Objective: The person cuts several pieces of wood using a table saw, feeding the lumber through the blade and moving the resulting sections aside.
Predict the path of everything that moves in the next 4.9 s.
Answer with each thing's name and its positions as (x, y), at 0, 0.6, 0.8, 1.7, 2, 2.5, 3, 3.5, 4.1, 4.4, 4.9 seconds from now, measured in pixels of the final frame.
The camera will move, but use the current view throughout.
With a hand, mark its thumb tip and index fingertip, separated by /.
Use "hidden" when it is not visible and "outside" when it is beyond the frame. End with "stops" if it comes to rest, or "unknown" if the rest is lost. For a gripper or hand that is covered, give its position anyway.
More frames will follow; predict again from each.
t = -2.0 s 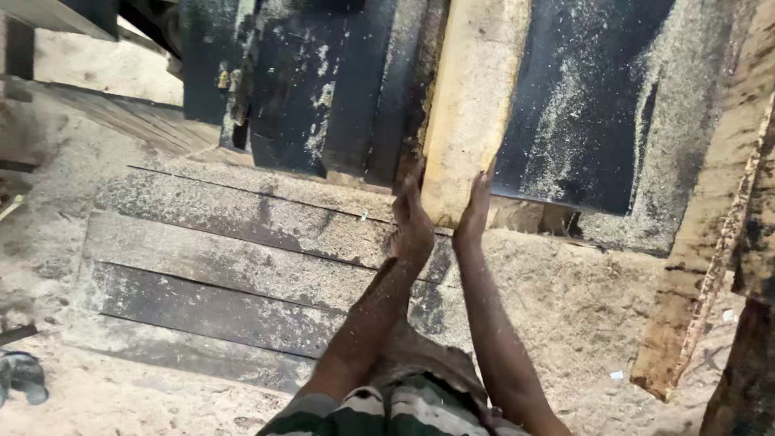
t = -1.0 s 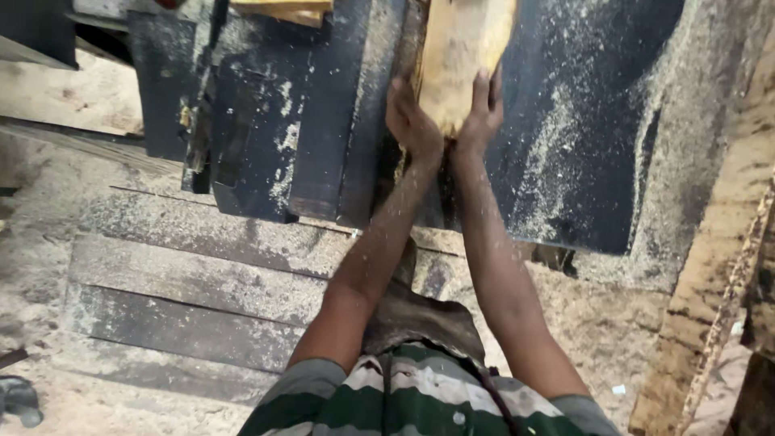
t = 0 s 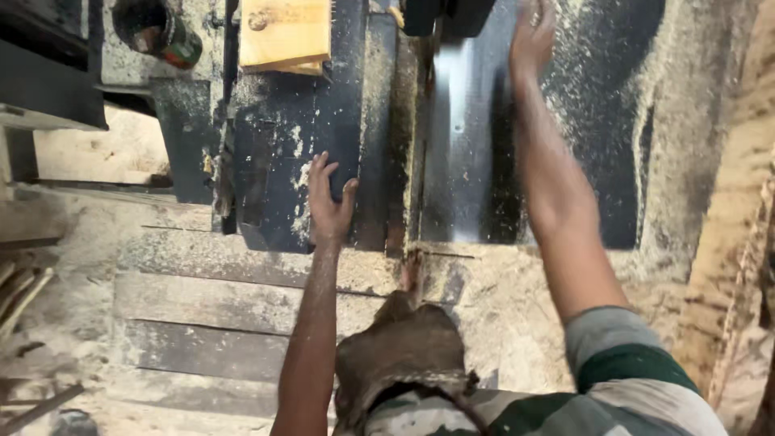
long pale wood slab with a dark bark side: (468, 32) (474, 23) (475, 19) (471, 223) (442, 221) (452, 217) (449, 196) (467, 127) (455, 77) (446, 99) (458, 82)
left hand: (353, 184)/(336, 170) (360, 196)/(339, 179) (380, 244)/(375, 231) (417, 299)/(437, 293) (411, 328)/(432, 321) (412, 327)/(428, 317) (413, 312)/(425, 296) (475, 313)/(421, 233) (477, 210)/(420, 136) (426, 204)/(410, 163) (398, 188)/(413, 163)
right hand: (508, 33)/(543, 11) (486, 204)/(492, 186) (502, 164)/(510, 147) (471, 265)/(517, 242) (482, 256)/(471, 235) (477, 254)/(461, 235) (478, 229)/(477, 204) (500, 153)/(510, 126) (482, 97)/(499, 82) (470, 152)/(480, 130) (478, 166)/(480, 138)

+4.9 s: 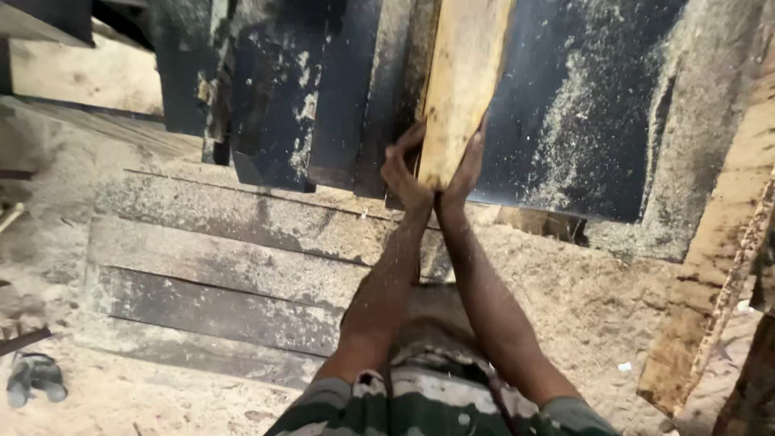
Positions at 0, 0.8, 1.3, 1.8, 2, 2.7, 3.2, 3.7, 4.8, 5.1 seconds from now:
long pale wood slab with a dark bark side: (465, 73) (483, 13) (483, 26) (485, 29) (486, 30) (490, 34) (500, 126) (409, 218) (453, 135) (475, 87)
left hand: (402, 165)/(415, 145) (416, 8)/outside (399, 129)/(386, 105) (382, 162)/(371, 141) (385, 168)/(373, 147) (396, 259)/(401, 258) (431, 246)/(440, 248) (386, 351)/(394, 345) (418, 296)/(408, 269) (452, 273)/(422, 212)
right hand: (474, 154)/(477, 130) (514, 18)/outside outside unknown

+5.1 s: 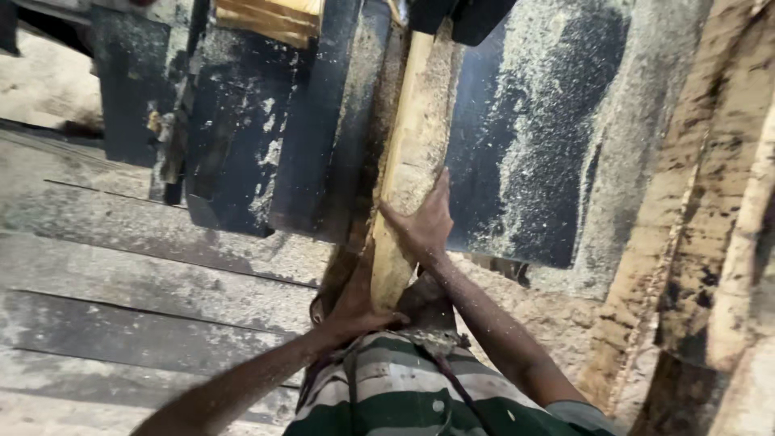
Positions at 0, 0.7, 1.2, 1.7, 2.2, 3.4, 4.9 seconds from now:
long pale wood slab with a dark bark side: (418, 133) (415, 44) (420, 56) (427, 77) (420, 57) hidden (433, 163)
left hand: (395, 302)/(370, 244) (415, 147)/(394, 84) (415, 152)/(387, 124) (421, 117)/(398, 104) (412, 91)/(389, 65) (356, 168)/(326, 133) (400, 265)/(403, 267)
right hand: (379, 204)/(452, 172) (396, 65)/(445, 46) (387, 173)/(391, 162) (406, 143)/(407, 143) (421, 74)/(410, 85) (485, 210)/(494, 193) (416, 194)/(458, 168)

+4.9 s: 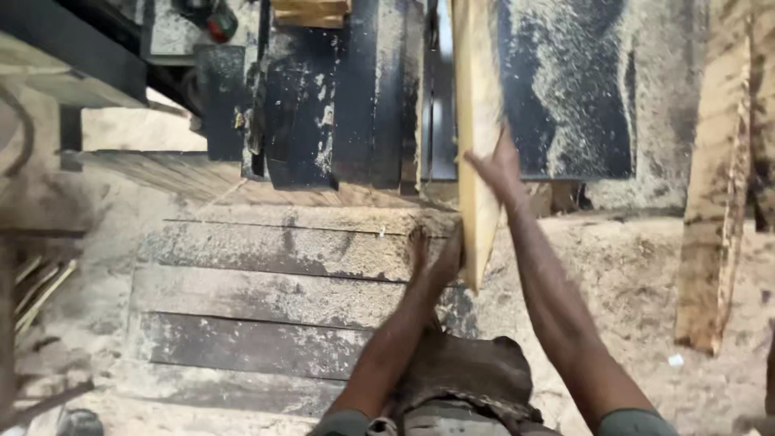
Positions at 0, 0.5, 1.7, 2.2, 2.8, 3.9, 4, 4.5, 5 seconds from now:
long pale wood slab with a dark bark side: (480, 115) (443, 179) (462, 54) (455, 50) (445, 46) outside (447, 13) outside outside
left hand: (463, 227)/(467, 229) (451, 329)/(456, 325) (466, 225)/(452, 194) (463, 211)/(437, 167) (451, 134)/(438, 94) (447, 74)/(442, 68) (439, 55)/(436, 53) (423, 60)/(392, 23) (374, 99)/(358, 72)
right hand: (467, 151)/(508, 114) (426, 263)/(469, 222) (432, 145)/(484, 109) (429, 166)/(481, 120) (421, 83)/(467, 62) (428, 43)/(439, 52) (468, 57)/(469, 48) (504, 125)/(527, 92) (502, 109)/(524, 77)

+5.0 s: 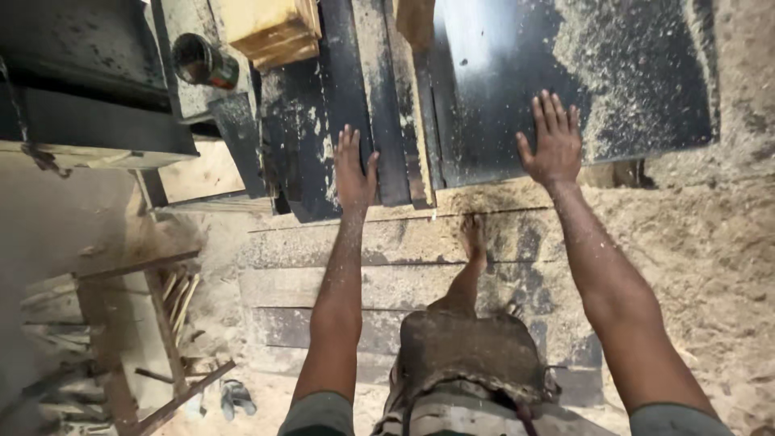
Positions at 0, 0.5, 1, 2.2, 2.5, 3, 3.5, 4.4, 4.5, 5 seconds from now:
long pale wood slab with a dark bark side: (414, 21) (414, 21) (414, 21) (436, 245) (434, 232) (450, 152) (459, 62) outside outside (494, 95)
left hand: (375, 147)/(355, 123) (374, 148)/(355, 126) (400, 161)/(372, 139) (450, 378)/(445, 345) (447, 357)/(436, 323) (462, 265)/(470, 262) (453, 273)/(450, 268) (460, 350)/(458, 344) (462, 349)/(460, 342) (440, 286)/(436, 273)
right hand: (520, 128)/(541, 88) (521, 131)/(539, 92) (529, 124)/(551, 89) (482, 343)/(507, 313) (478, 323)/(498, 295) (494, 213)/(510, 197) (476, 23)/(501, 7) outside (515, 10)/outside (465, 137)/(532, 78)

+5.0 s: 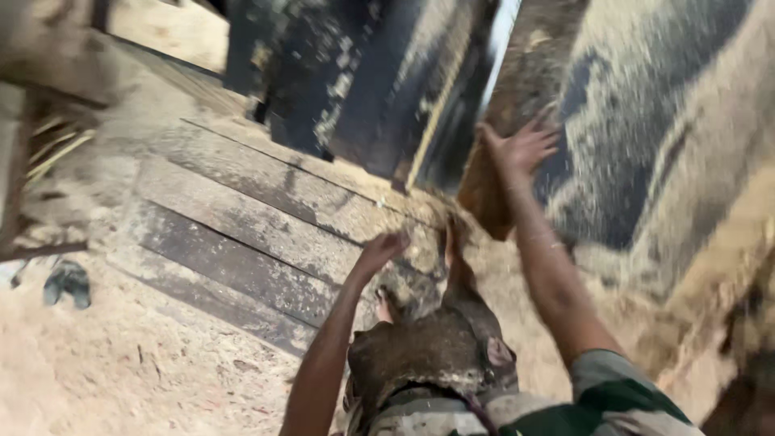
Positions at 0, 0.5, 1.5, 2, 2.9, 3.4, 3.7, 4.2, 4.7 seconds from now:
long pale wood slab with a dark bark side: (528, 103) (441, 161) (432, 108) (437, 63) outside outside outside outside outside
left hand: (406, 245)/(399, 238) (381, 321)/(377, 302) (379, 297)/(372, 277) (401, 249)/(395, 224) (455, 101)/(448, 67) (443, 85)/(439, 88) (450, 72)/(448, 71) (439, 53)/(433, 57) (372, 193)/(373, 196)
right hand: (482, 129)/(554, 108) (410, 222)/(454, 205) (405, 176)/(435, 161) (418, 138)/(455, 128) (442, 58)/(476, 56) (433, 69)/(441, 87) (451, 59)/(452, 68) (490, 132)/(511, 110) (513, 124)/(528, 107)

